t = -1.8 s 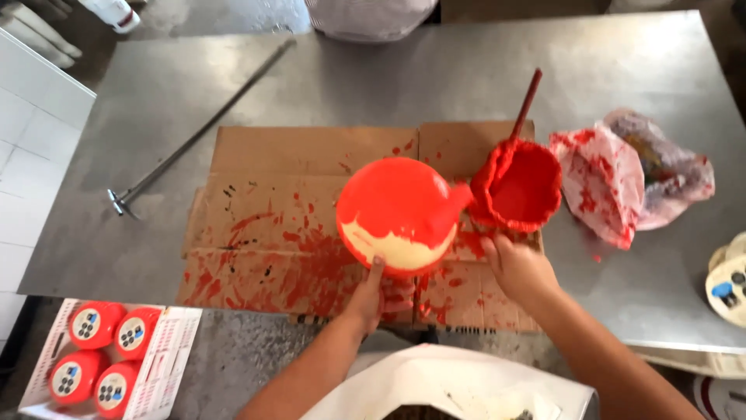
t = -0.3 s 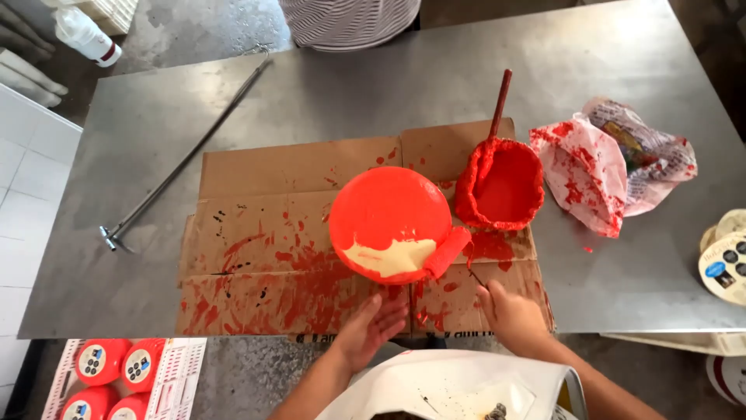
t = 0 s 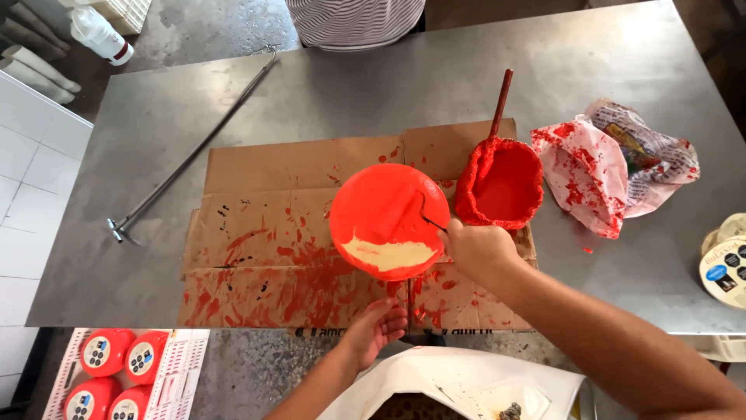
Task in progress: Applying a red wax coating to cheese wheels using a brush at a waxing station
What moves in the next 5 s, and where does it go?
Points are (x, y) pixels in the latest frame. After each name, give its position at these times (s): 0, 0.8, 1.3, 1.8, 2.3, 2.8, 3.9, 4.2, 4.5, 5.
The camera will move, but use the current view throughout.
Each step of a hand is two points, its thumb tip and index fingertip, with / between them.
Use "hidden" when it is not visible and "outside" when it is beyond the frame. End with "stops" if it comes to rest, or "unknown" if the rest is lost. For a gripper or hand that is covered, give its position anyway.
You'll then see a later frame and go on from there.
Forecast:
red-coated cheese wheel: (389, 220) (389, 220) (389, 220) (389, 220) (394, 225) (394, 239) (393, 226) stops
small paint roller with black handle: (410, 212) (366, 179) (467, 245) (462, 268) (464, 272) (453, 202) (467, 174) (497, 187) (531, 210) (590, 169)
left hand: (389, 302)/(397, 303) (391, 312)/(399, 314) (380, 305)/(391, 310) (310, 211)/(346, 219) (318, 182)/(362, 205) (305, 266)/(354, 262) (310, 251)/(354, 253) (315, 256)/(351, 256) (331, 273)/(364, 276) (345, 280)/(374, 283)
right hand: (472, 249)/(441, 230) (421, 207)/(407, 199) (513, 267)/(512, 248) (488, 304)/(483, 314) (484, 301)/(480, 327) (473, 226)/(484, 251) (467, 205)/(456, 221) (498, 221)/(480, 232) (534, 247)/(512, 257) (595, 212)/(561, 232)

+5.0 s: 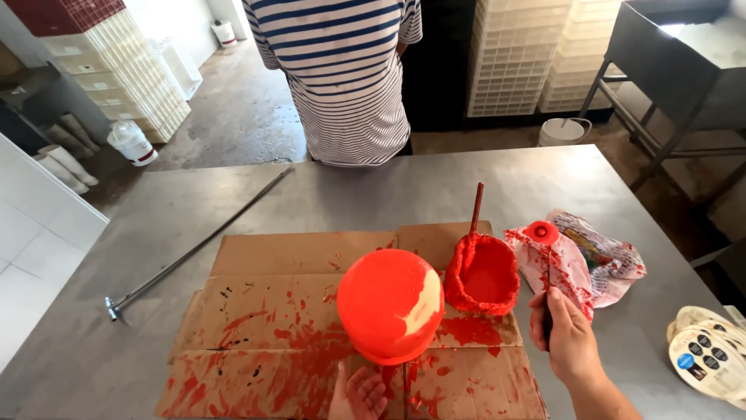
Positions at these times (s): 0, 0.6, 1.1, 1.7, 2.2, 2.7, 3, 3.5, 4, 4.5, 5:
small paint roller with black handle: (545, 254) (535, 267) (533, 268) (524, 281) (464, 306) (456, 292) (443, 274) (449, 290) (445, 285) (454, 314) (458, 305)
left hand: (339, 362)/(366, 369) (338, 375)/(365, 386) (340, 383)/(367, 391) (323, 384)/(352, 387) (298, 390)/(324, 389) (312, 398)/(331, 396) (315, 397)/(333, 401) (321, 393)/(339, 396) (333, 396)/(349, 399) (326, 388)/(341, 394) (324, 391)/(339, 394)
right hand: (555, 289)/(532, 307) (547, 303)/(525, 319) (543, 301)/(525, 317) (535, 312)/(519, 330) (493, 331)/(485, 354) (475, 312)/(489, 338) (466, 287)/(480, 313) (477, 307)/(494, 328) (474, 300)/(493, 319) (491, 325)/(505, 344) (487, 324)/(494, 346)

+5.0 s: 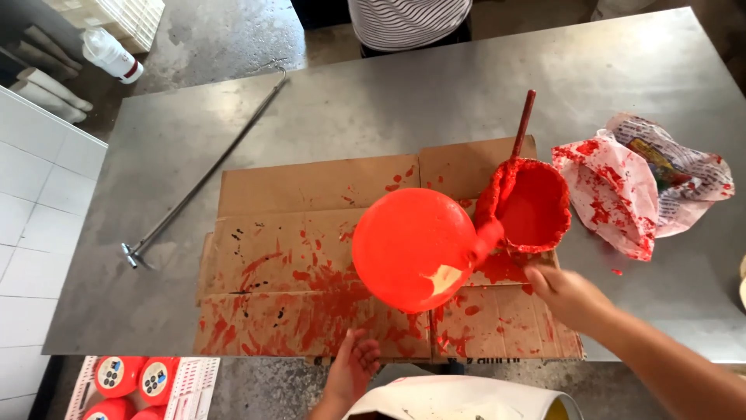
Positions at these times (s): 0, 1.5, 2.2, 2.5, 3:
small paint roller with black handle: (493, 247) (460, 256) (455, 293) (384, 209) (471, 283)
left hand: (349, 332)/(364, 332) (328, 305)/(349, 308) (318, 298)/(337, 307) (333, 296)/(347, 308) (340, 312)/(358, 314)
right hand: (528, 271)/(533, 293) (490, 287)/(509, 294) (483, 331)/(505, 348) (431, 264)/(422, 239) (480, 332)/(477, 341)

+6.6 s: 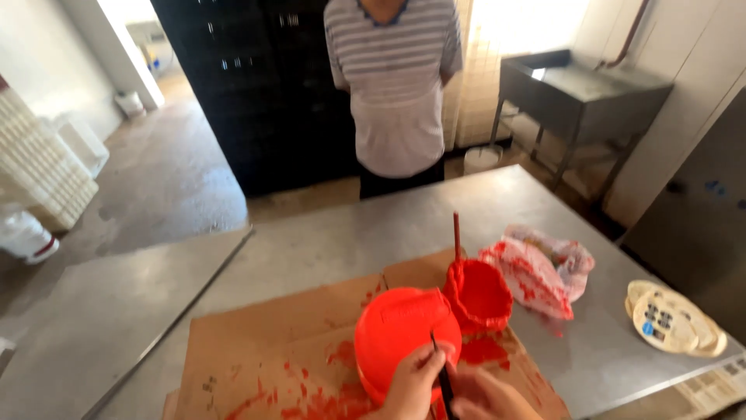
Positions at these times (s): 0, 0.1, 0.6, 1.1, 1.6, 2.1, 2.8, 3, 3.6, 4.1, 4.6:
small paint roller with black handle: (427, 323) (425, 320) (495, 342) (471, 370) (455, 324) (456, 333) (449, 321) (464, 377) (446, 412) (467, 367) (374, 312)
left hand: (441, 349)/(452, 348) (445, 346)/(451, 356) (368, 348)/(382, 353) (355, 271)/(375, 295) (327, 298)/(352, 312) (303, 359)/(329, 360) (295, 412)/(325, 419) (299, 419)/outside outside outside outside
right hand: (451, 393)/(443, 367) (453, 383)/(449, 372) (516, 379)/(504, 392) (500, 407)/(493, 411) (481, 354)/(476, 350) (487, 371)/(483, 353) (470, 357)/(466, 352) (482, 419)/(480, 410) outside (507, 415)/(498, 391) (407, 333)/(398, 321)

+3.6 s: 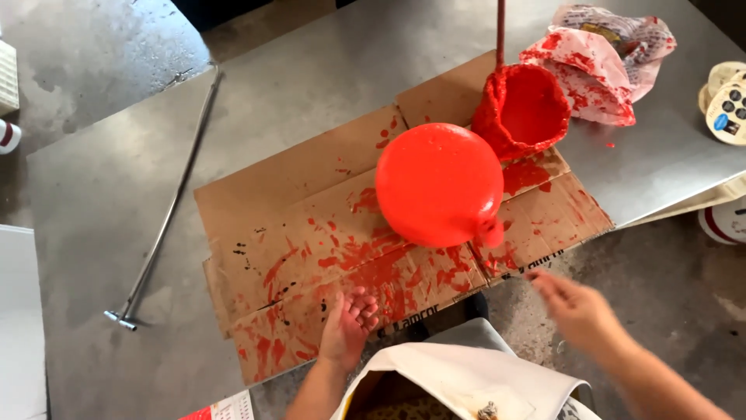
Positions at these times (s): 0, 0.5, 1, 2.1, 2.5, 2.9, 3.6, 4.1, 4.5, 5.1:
small paint roller with black handle: (499, 246) (525, 200) (406, 155) (570, 123) (541, 144) (533, 171) stops
round cream cheese label: (730, 112) (730, 112) (730, 112) (730, 112) (730, 112) (730, 112) (734, 108) (734, 106) (617, 36) (438, 170)
left hand: (338, 297)/(363, 293) (331, 310)/(356, 304) (344, 304)/(365, 299) (355, 292)/(373, 287) (381, 284)/(398, 278) (396, 293)/(408, 290) (413, 308)/(424, 300) (432, 300)/(438, 296) (439, 290)/(437, 285) (413, 320)/(416, 314)
right hand: (538, 284)/(531, 274) (574, 243)/(562, 220) (451, 174)/(437, 162) (595, 169)/(595, 156) (548, 178)/(552, 168) (601, 168)/(615, 151) (720, 110)/(718, 120) (731, 108)/(731, 118) (624, 94)/(628, 88) (471, 195)/(467, 186)

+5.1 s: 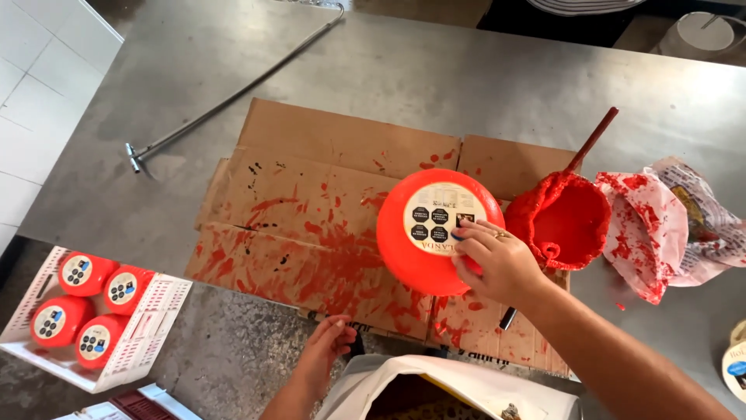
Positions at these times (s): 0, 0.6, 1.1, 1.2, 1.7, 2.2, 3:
left hand: (341, 322)/(347, 319) (432, 239)/(436, 191) (417, 233)/(426, 191) (411, 216)/(424, 186) (371, 212)/(380, 184) (433, 245)/(430, 195) (382, 205)/(375, 188)
right hand: (454, 259)/(457, 248) (469, 216)/(457, 194) (477, 251)/(461, 235) (458, 258)/(443, 243) (451, 202)/(439, 185) (473, 206)/(467, 188) (533, 250)/(527, 240)

